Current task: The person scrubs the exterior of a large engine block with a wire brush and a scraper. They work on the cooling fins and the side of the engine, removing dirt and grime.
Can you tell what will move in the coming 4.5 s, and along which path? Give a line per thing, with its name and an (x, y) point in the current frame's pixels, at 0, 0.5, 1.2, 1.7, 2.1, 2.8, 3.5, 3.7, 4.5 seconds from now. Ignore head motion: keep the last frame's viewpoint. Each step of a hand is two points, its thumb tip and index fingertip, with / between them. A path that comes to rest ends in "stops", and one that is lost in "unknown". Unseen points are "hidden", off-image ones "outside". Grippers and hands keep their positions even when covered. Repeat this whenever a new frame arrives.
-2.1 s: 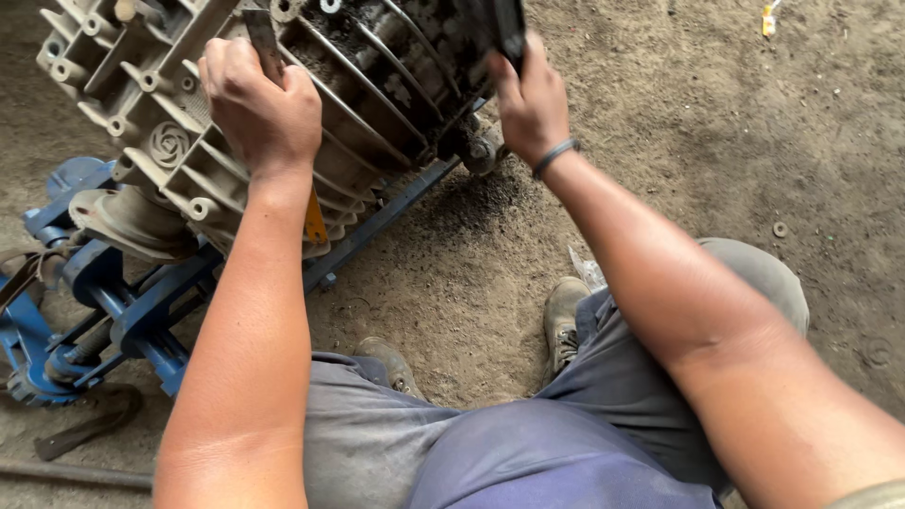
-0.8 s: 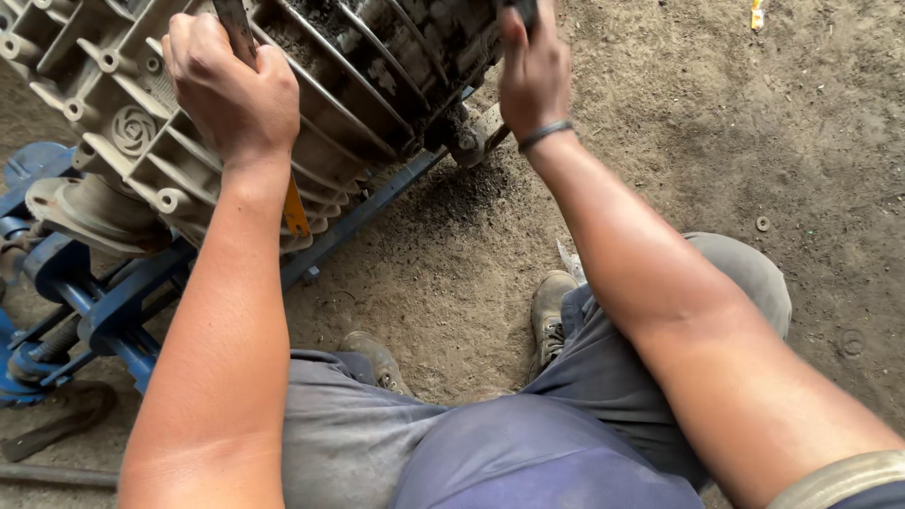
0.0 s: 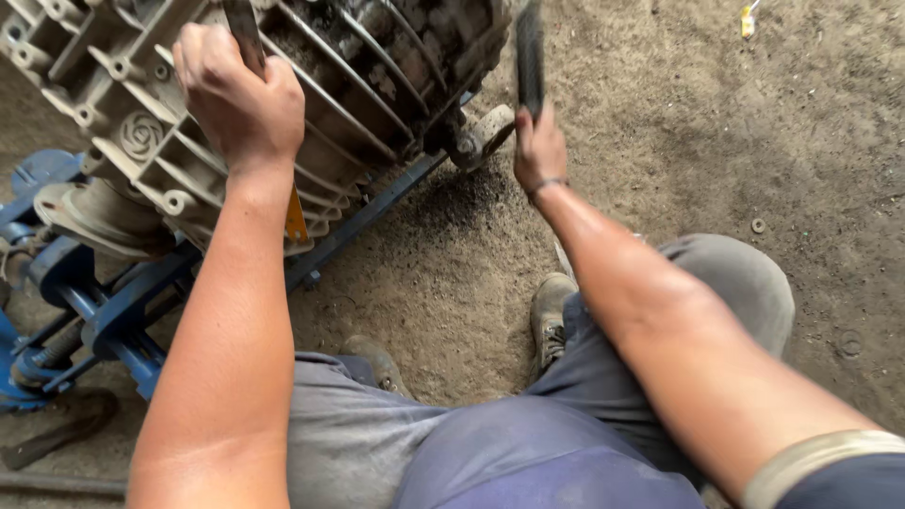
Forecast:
black wire brush: (530, 82) (498, 62) (456, 116) (468, 92) (441, 119) (464, 86) (502, 39) (458, 97) (476, 65)
right hand: (526, 96)/(528, 93) (505, 59)/(477, 96) (460, 101)/(437, 126) (476, 71)/(448, 104) (428, 109)/(420, 153) (459, 77)/(435, 114) (490, 35)/(466, 73) (456, 73)/(436, 106) (474, 46)/(458, 80)

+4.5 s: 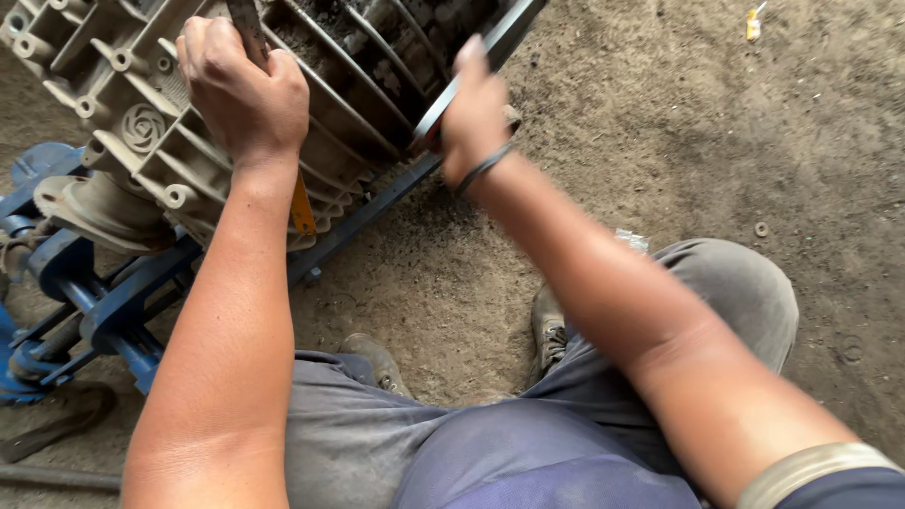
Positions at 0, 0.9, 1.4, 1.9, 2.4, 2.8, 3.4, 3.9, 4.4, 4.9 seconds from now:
black wire brush: (481, 62) (516, 34) (481, 84) (435, 134) (436, 129) (449, 123) (487, 99) (445, 142) (466, 117) (473, 106)
left hand: (248, 71)/(253, 68) (246, 72)/(250, 73) (239, 70)/(251, 69) (241, 68)/(248, 65) (244, 69)/(248, 72) (242, 69)/(247, 70) (244, 69)/(260, 67) (246, 67)/(244, 39) (253, 67)/(256, 42) (249, 66)/(249, 47)
right hand: (479, 44)/(463, 77) (507, 23)/(481, 58) (469, 77)/(444, 116) (434, 110)/(412, 149) (435, 109)/(408, 145) (444, 102)/(428, 130) (466, 101)/(451, 133) (403, 164)/(413, 177) (434, 126)/(427, 153) (441, 111)/(434, 137)

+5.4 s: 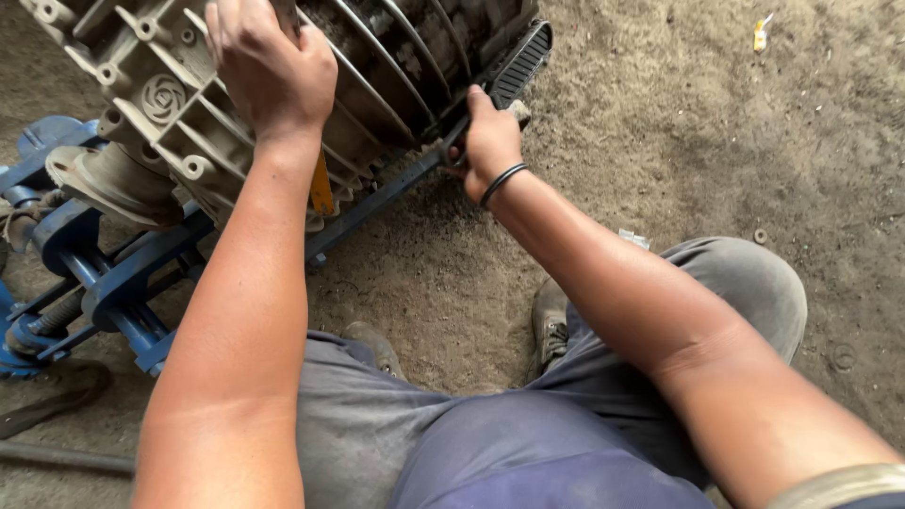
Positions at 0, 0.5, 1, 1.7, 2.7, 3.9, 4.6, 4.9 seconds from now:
black wire brush: (496, 95) (488, 93) (486, 90) (631, 11) (542, 51) hidden (575, 25) (563, 4)
yellow steel scraper blade: (300, 88) (296, 84) (299, 82) (297, 81) (659, 452) (736, 453) (419, 161) (355, 107)
left hand: (273, 37)/(279, 20) (272, 38)/(277, 13) (276, 38)/(279, 13) (274, 40)/(280, 40) (689, 360)/(677, 341) (818, 436)/(801, 409) (435, 168)/(415, 164) (376, 104)/(357, 107)
right hand: (469, 97)/(459, 123) (466, 89)/(459, 117) (461, 92)/(451, 114) (613, 1)/(603, 24) (523, 88)/(532, 86) (577, 28)/(566, 46) (559, 50)/(572, 42) (564, 39)/(569, 19)

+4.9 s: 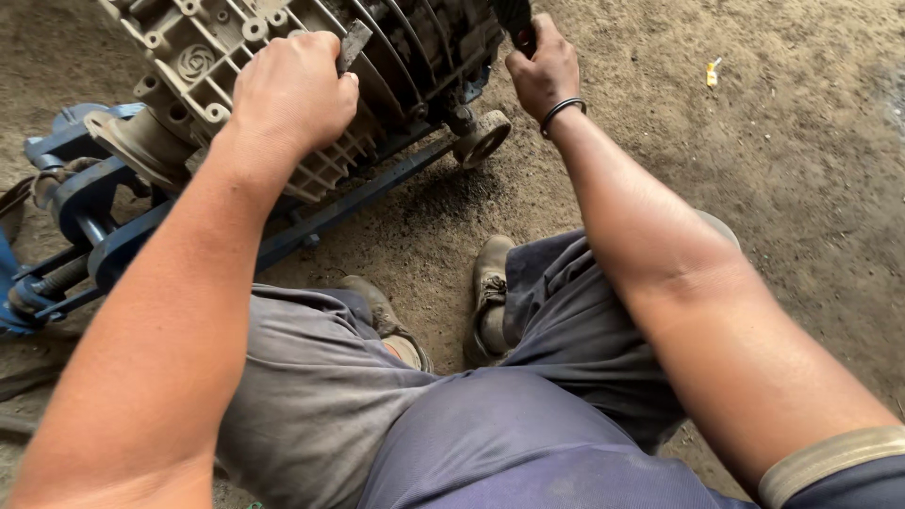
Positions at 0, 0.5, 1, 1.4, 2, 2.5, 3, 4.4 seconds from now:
black wire brush: (518, 23) (522, 56) (508, 138) (504, 172) (512, 152) (491, 193) (472, 139) (472, 139)
yellow steel scraper blade: (322, 79) (314, 65) (330, 115) (353, 64) (324, 116) (363, 122) (434, 185) (434, 193)
left hand: (341, 77)/(325, 80) (337, 43)/(329, 62) (351, 59)/(362, 78) (378, 24)/(391, 41) (339, 60)/(359, 77) (367, 67)/(389, 92) (414, 122)/(441, 136) (412, 159)/(414, 186)
right hand: (518, 51)/(522, 35) (511, 99)/(520, 86) (495, 173)/(507, 173) (497, 205)/(510, 203) (497, 176)/(510, 180) (505, 168)/(514, 179) (426, 178)/(431, 198) (422, 189)/(429, 211)

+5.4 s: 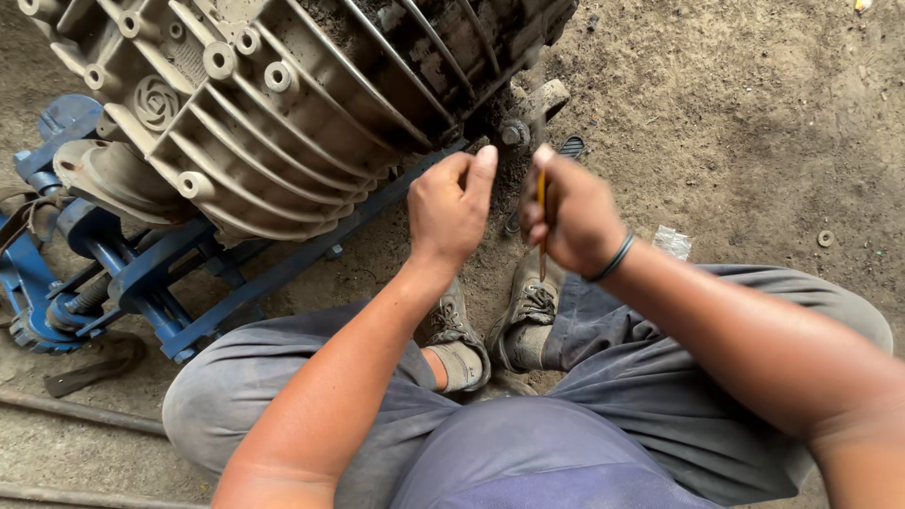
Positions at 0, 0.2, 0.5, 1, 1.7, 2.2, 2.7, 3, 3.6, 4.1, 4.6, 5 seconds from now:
yellow steel scraper blade: (540, 167) (501, 176) (520, 155) (525, 157) (517, 169) (523, 182) (516, 174) (515, 176) (511, 189) (581, 140) (530, 182) (517, 176)
left hand: (490, 150)/(482, 183) (479, 157)/(478, 182) (486, 165)/(480, 157) (494, 186)/(523, 136) (497, 187)/(513, 150) (506, 188)/(509, 149) (513, 189)/(496, 147) (508, 184)/(494, 147) (490, 184)/(500, 150) (507, 200)/(523, 155) (504, 204)/(511, 162) (499, 199)/(501, 156)
right hand: (541, 155)/(536, 190) (496, 190)/(505, 214) (532, 158)/(543, 167) (537, 164)/(543, 170) (524, 180)/(536, 188) (542, 205)/(526, 156) (527, 191)/(510, 164) (515, 195)/(507, 172) (511, 204)/(512, 162) (574, 156)/(581, 130) (539, 207)/(532, 163) (528, 197)/(522, 169)

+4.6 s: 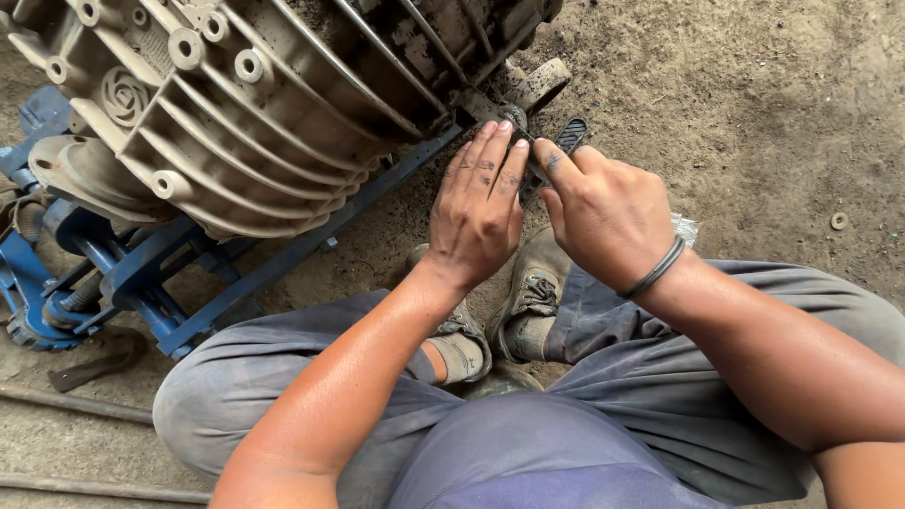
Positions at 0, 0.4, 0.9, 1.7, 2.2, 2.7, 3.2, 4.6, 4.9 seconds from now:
yellow steel scraper blade: (534, 164) (521, 158) (515, 172) (525, 184) (531, 183) (538, 181) (625, 133) (548, 35) outside
left hand: (506, 188)/(514, 142) (501, 182)/(503, 136) (505, 179)/(505, 141) (506, 168)/(496, 130) (503, 157)/(500, 127) (490, 151)/(488, 125) (492, 161)/(491, 142) (367, 60)/(288, 0) (363, 51)/outside
right hand: (544, 192)/(537, 143) (533, 180)/(526, 150) (513, 196)/(513, 154) (494, 194)/(499, 169) (529, 189)/(519, 164) (531, 197)/(519, 166) (622, 126)/(608, 92) (524, 37)/(538, 35) outside/(533, 42)

